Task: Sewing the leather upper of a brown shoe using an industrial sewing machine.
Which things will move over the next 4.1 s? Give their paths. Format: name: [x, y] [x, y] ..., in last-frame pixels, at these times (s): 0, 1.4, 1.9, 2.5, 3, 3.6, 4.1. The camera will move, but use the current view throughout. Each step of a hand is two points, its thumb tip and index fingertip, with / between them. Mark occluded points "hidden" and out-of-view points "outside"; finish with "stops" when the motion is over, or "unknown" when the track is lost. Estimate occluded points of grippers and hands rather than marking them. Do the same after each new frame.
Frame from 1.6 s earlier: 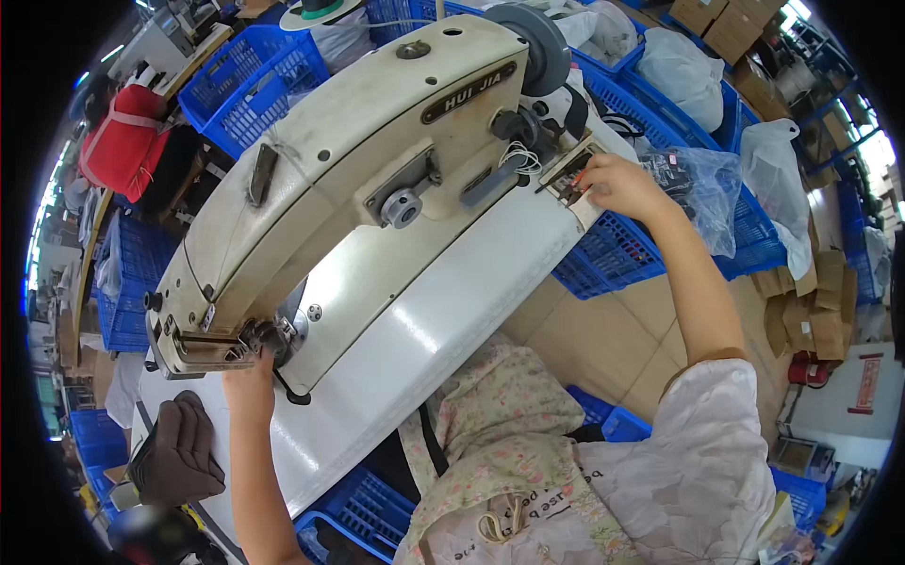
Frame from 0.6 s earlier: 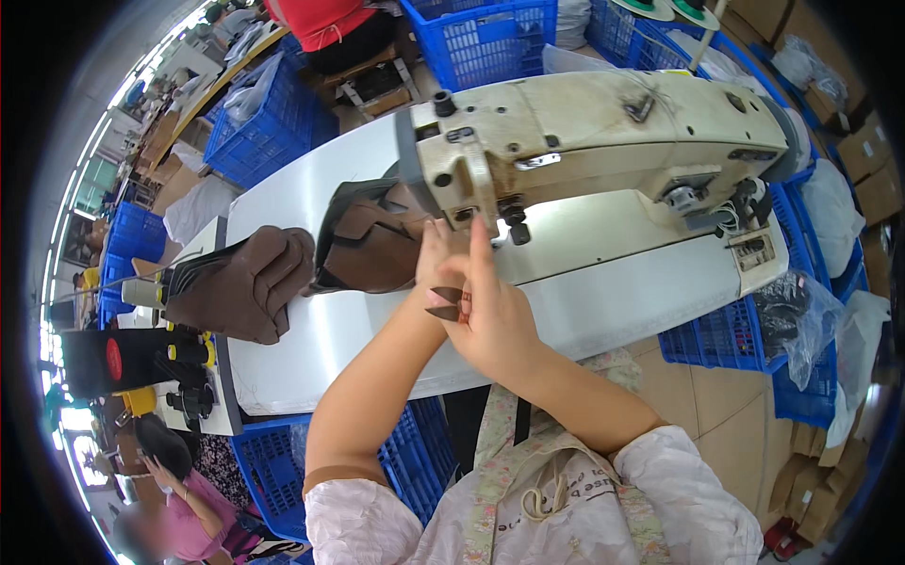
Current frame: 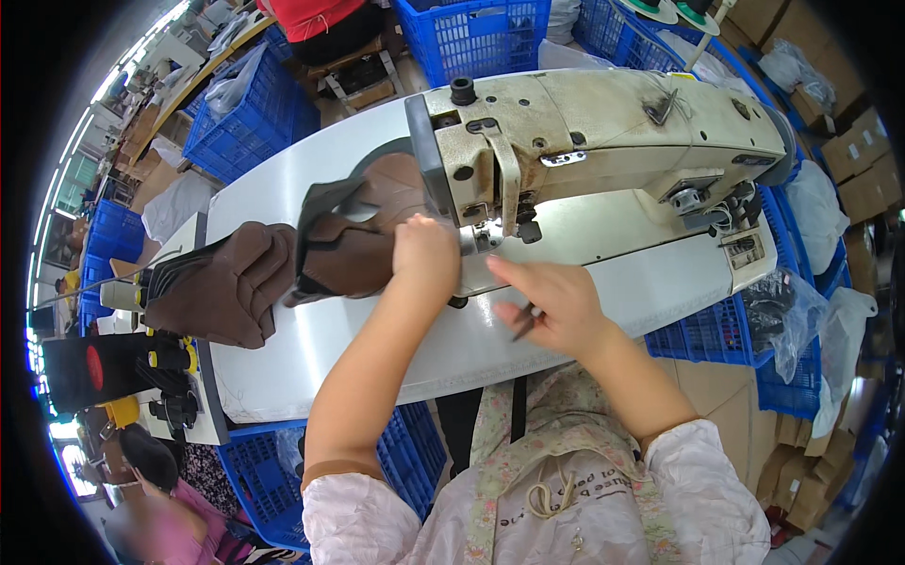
orange-handled thread snips: [529, 321] [459, 298] [468, 346] [442, 373] [428, 448] [370, 408] [381, 421]
brown leather shoe upper: [361, 233] [335, 269] [287, 297] [265, 352] [249, 380] [252, 415] [254, 417]
left hand: [442, 264]/[434, 248] [388, 295]/[387, 252] [253, 377]/[226, 342] [236, 454]/[213, 410] [223, 482]/[206, 437] [239, 500]/[223, 452] [242, 498]/[225, 449]
right hand: [500, 313]/[492, 265] [449, 273]/[434, 280] [476, 363]/[439, 329] [438, 384]/[421, 350] [429, 479]/[394, 436] [364, 438]/[344, 390] [369, 452]/[344, 406]

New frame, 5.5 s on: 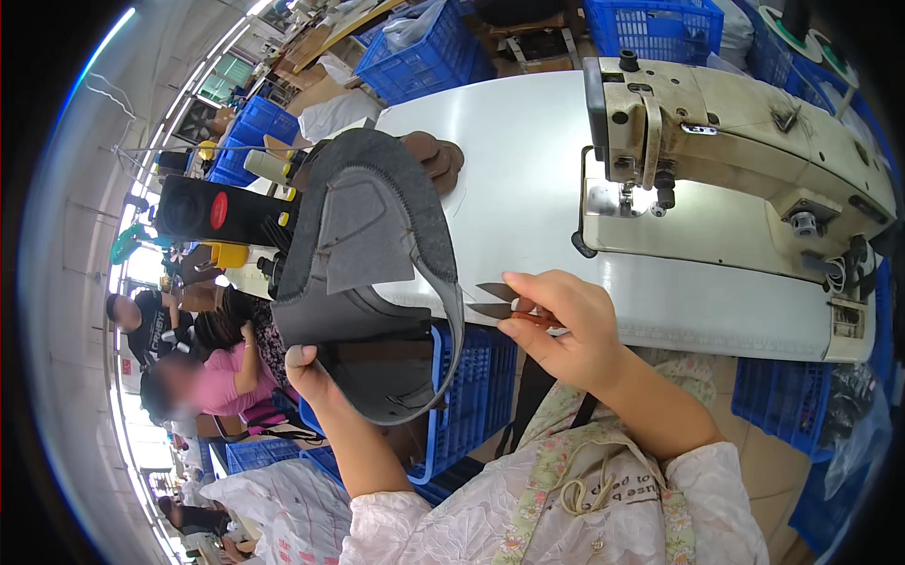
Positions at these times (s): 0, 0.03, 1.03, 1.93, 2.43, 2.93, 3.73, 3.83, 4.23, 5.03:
orange-handled thread snips: [516, 308] [516, 309] [506, 307] [512, 337] [527, 350] [521, 359] [587, 292] [583, 293] [582, 294] [456, 157]
brown leather shoe upper: [365, 280] [363, 282] [362, 297] [287, 448] [370, 449] [390, 442] [381, 381] stops
brown leather shoe upper: [421, 155] [421, 155] [421, 155] [421, 155] [421, 155] [421, 155] [388, 180] [387, 183] [374, 172] [387, 181]
left hand: [305, 353]/[293, 304] [302, 354]/[289, 306] [294, 386]/[265, 325] [288, 469]/[273, 447] [395, 417]/[382, 416] [417, 407]/[406, 406] [342, 172]/[335, 153] [330, 174]/[328, 161] [317, 170]/[313, 163] [306, 165]/[303, 163]
right hand: [499, 329]/[503, 282] [502, 328]/[505, 282] [532, 319]/[514, 291] [526, 346]/[509, 317] [543, 356]/[526, 328] [536, 366]/[521, 340] [587, 310]/[585, 278] [584, 310]/[581, 278] [580, 310]/[579, 278] [446, 152]/[443, 152]

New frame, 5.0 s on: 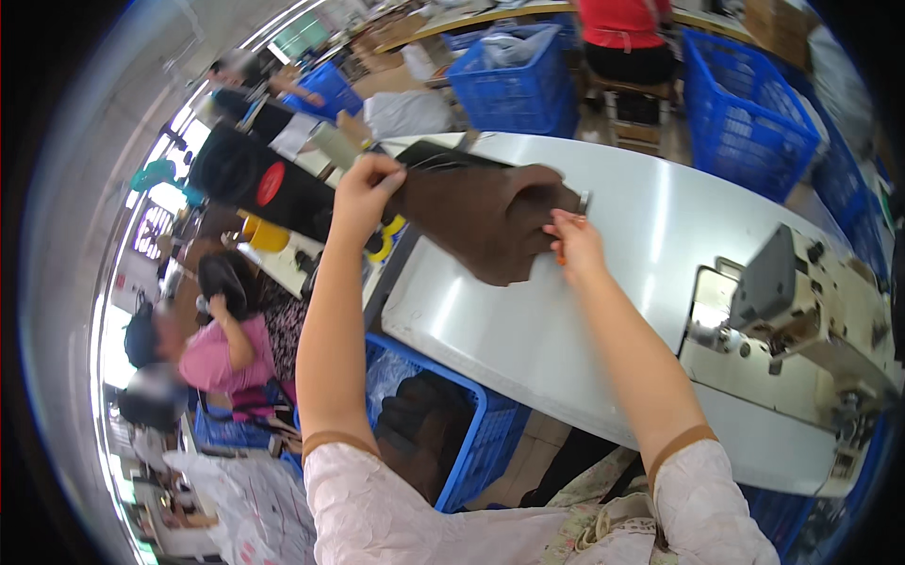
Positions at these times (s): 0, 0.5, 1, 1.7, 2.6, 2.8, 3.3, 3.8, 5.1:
orange-handled thread snips: [571, 226] [592, 249] [692, 417] [759, 474] [838, 474] stops
brown leather shoe upper: [474, 215] [301, 109] [611, 407] [635, 443] [638, 428] [630, 428] [638, 400] [680, 394] [667, 398]
curved black strip: hidden hidden hidden hidden [867, 408] hidden hidden [808, 442] [752, 455]
left hand: [404, 174]/[400, 170] [190, 179]/[183, 175] [540, 485]/[544, 497] [583, 435]/[617, 397] [612, 417]/[622, 378] [598, 419]/[607, 379] [548, 400]/[616, 350] [643, 408]/[687, 384] [677, 433]/[720, 411]
right hand: [558, 215]/[552, 211] [569, 250]/[564, 237] [663, 415]/[672, 382] [754, 473]/[762, 447] [873, 406]/[878, 418] unknown

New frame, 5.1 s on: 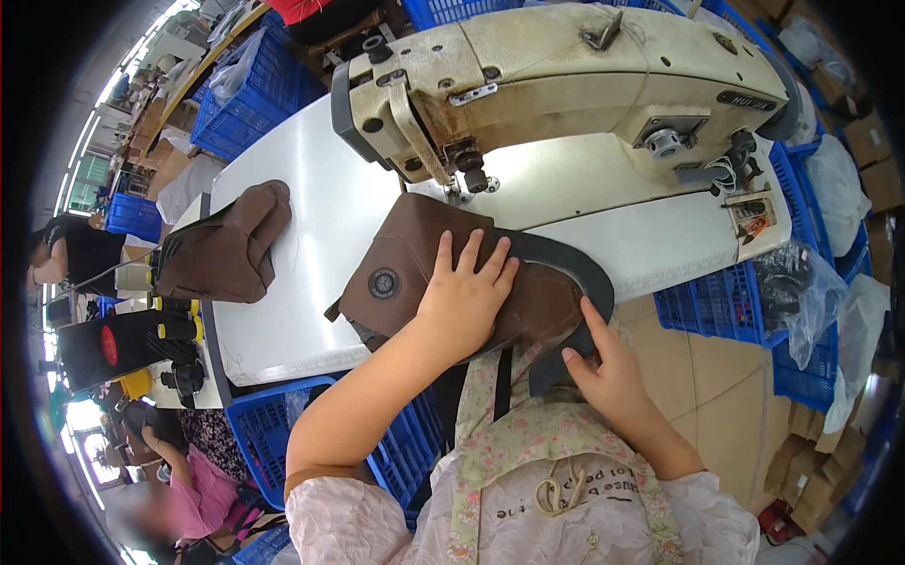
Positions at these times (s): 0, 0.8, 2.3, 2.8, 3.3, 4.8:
brown leather shoe upper: [452, 282] [419, 276] [422, 270] [424, 272] [423, 264] [409, 251]
curved black strip: [591, 275] [576, 264] [512, 340] [513, 342] [511, 334] [510, 310]
left hand: [485, 307]/[513, 258] [448, 298]/[481, 255] unknown
right hand: [569, 357]/[587, 301] [496, 280]/[508, 242] [491, 273]/[492, 242] [490, 274]/[491, 244] [490, 263]/[491, 238] [485, 236]/[491, 227]

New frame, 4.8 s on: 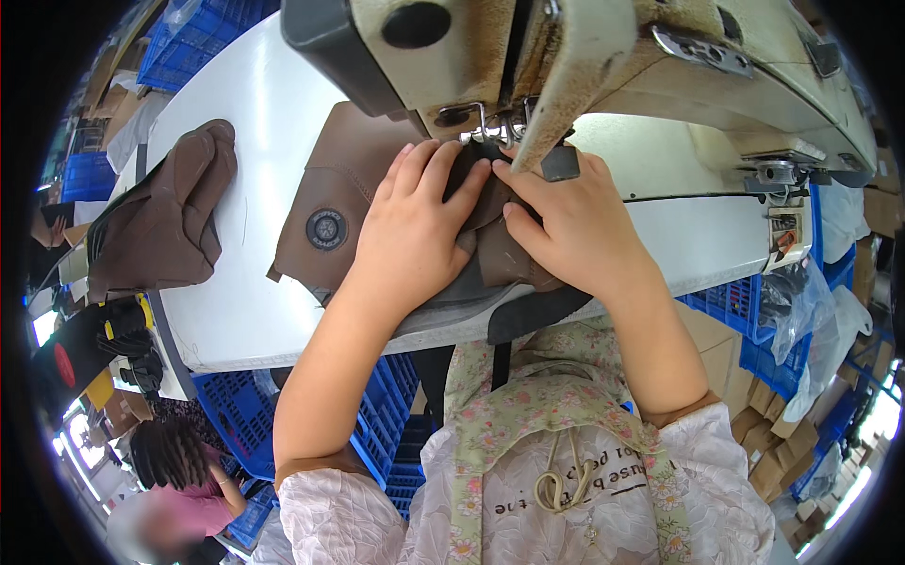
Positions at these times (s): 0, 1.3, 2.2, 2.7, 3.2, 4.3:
brown leather shoe upper: [403, 219] [409, 223] [412, 225] [406, 225] [406, 213] [385, 186]
curved black strip: [540, 311] [537, 312] [535, 310] [538, 308] [532, 307] [518, 292]
right hand: [515, 208]/[520, 194] [510, 204]/[512, 182] [508, 205]/[502, 170] [509, 217]/[515, 180] [509, 217]/[511, 184] [507, 208]/[510, 170]

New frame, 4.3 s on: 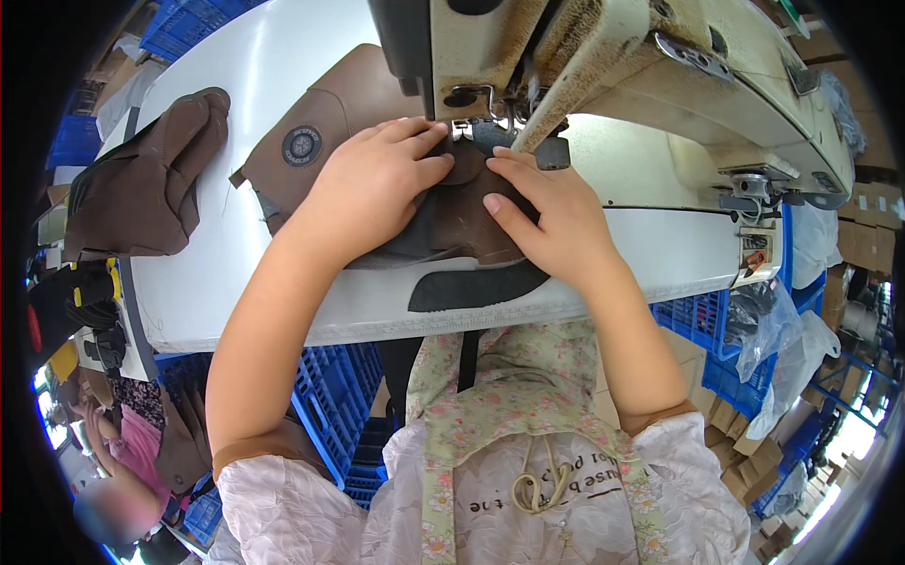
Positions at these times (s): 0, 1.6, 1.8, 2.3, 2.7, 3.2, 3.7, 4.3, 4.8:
brown leather shoe upper: [375, 169] [380, 154] [377, 156] [376, 136] [371, 112] [373, 116] [377, 116] [374, 115] [375, 109]
curved black strip: [495, 285] [518, 253] [518, 256] [499, 254] [466, 245] [460, 241] [458, 243] [459, 240] [448, 237]
left hand: [413, 179]/[446, 154] [467, 228]/[477, 186] [466, 229]/[477, 187] [444, 214]/[471, 176] [414, 196]/[450, 165] [406, 207]/[457, 179] [406, 205]/[458, 176] [415, 204]/[461, 173] [408, 193]/[453, 158]
right hand: [492, 203]/[498, 167] [536, 207]/[518, 188] [535, 209]/[516, 188] [523, 212]/[503, 188] [502, 213]/[485, 187] [499, 235]/[484, 212] [498, 241]/[483, 221] [499, 245]/[480, 222] [490, 243]/[473, 220]

